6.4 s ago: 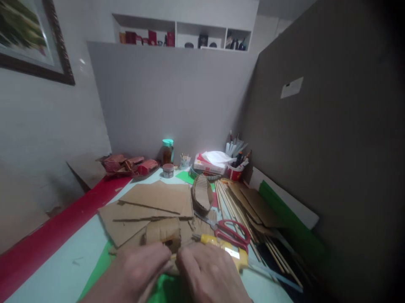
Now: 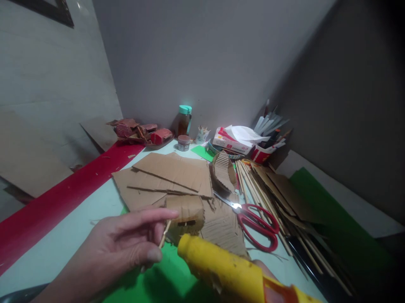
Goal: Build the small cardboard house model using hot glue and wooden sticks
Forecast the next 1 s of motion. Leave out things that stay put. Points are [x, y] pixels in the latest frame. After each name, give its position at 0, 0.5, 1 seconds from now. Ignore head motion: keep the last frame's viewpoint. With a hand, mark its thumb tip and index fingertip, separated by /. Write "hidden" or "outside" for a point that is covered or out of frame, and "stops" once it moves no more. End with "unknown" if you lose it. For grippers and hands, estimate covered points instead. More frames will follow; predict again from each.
short wooden stick: [163, 237] [163, 236] [157, 229]
left hand: [171, 247]/[168, 215] [172, 244]/[169, 215] [159, 232]/[160, 209]

